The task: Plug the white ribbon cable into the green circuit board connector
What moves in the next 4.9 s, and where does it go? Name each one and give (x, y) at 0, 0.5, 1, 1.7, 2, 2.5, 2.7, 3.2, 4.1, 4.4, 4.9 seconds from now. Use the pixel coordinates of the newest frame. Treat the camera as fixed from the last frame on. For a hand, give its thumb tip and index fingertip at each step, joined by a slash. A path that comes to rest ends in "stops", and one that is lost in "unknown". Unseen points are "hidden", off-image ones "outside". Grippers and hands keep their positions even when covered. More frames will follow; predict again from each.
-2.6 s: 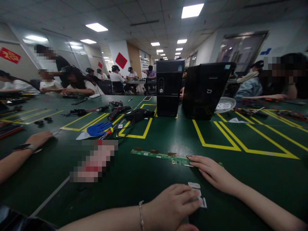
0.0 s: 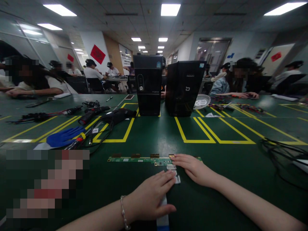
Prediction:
left hand: (176, 212)/(179, 179) (175, 211)/(178, 178) (174, 208)/(176, 175) (175, 209)/(177, 175) (174, 207)/(177, 175) (175, 204)/(177, 175) (174, 204)/(178, 175) (174, 201)/(177, 174) (174, 201)/(178, 176) (175, 202)/(177, 175) (169, 195)/(176, 176)
right hand: (186, 168)/(172, 164) (186, 167)/(172, 164) (186, 167)/(172, 164) (186, 169)/(171, 162) (187, 171)/(171, 166) (189, 173)/(172, 164) (189, 172)/(171, 164) (188, 171)/(172, 164) (196, 177)/(179, 168) (197, 176)/(179, 168) (196, 174)/(180, 167)

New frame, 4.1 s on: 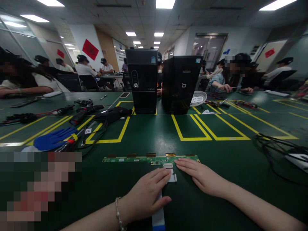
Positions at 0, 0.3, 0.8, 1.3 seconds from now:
left hand: (171, 201)/(174, 176) (171, 203)/(173, 174) (166, 196)/(172, 176) (143, 186)/(150, 182)
right hand: (193, 176)/(175, 167) (193, 175)/(175, 167) (192, 173)/(176, 167) (171, 171)/(158, 164)

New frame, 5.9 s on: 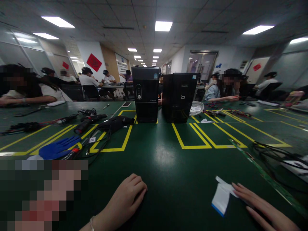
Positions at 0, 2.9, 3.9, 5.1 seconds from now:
long green circuit board: (265, 173) hidden (159, 170) (150, 172)
left hand: (143, 190)/(147, 194) (142, 191)/(147, 194) (143, 190)/(147, 193) outside/(179, 203)

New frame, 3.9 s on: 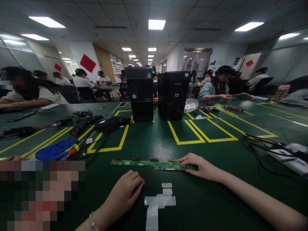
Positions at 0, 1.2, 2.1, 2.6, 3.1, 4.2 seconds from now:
long green circuit board: (154, 164) (145, 167) (146, 164) stops
white ribbon cable: (155, 205) (158, 207) (160, 198) stops
left hand: (140, 184)/(144, 188) (173, 228)/(174, 194) (175, 215)/(174, 183) stops
right hand: (187, 170)/(181, 166) (172, 170)/(165, 164) (173, 169)/(165, 167) (178, 171)/(168, 169) (178, 171)/(168, 170) (175, 170)/(168, 162)

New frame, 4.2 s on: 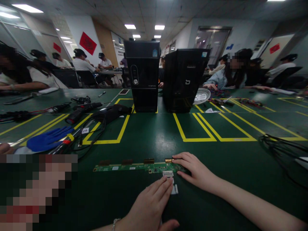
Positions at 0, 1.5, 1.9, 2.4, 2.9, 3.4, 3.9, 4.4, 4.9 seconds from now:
left hand: (179, 227)/(176, 186) (176, 219)/(176, 184) (176, 219)/(176, 184) (175, 217)/(175, 185) (176, 214)/(175, 183) (178, 208)/(174, 182) (163, 199)/(174, 187) (173, 228)/(175, 194) (173, 228)/(176, 194)
right hand: (179, 171)/(172, 162) (184, 175)/(168, 171) (180, 169)/(167, 165) (173, 169)/(158, 164) (173, 169)/(159, 164) (173, 173)/(160, 165) (178, 175)/(162, 169) (196, 189)/(179, 176) (190, 193)/(175, 177)

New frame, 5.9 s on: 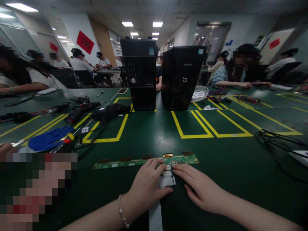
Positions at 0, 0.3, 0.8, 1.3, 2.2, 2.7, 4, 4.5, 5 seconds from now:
left hand: (168, 186)/(169, 168) (164, 184)/(170, 177) (166, 186)/(172, 178) (172, 195)/(173, 178) (154, 167)/(161, 162) (152, 168)/(161, 165) stops
right hand: (188, 188)/(173, 173) (189, 188)/(172, 173) (189, 188)/(172, 173) (189, 189)/(173, 173) (182, 200)/(166, 192) (180, 203)/(164, 181) (182, 201)/(165, 178) (182, 201)/(165, 179) (186, 195)/(171, 191)

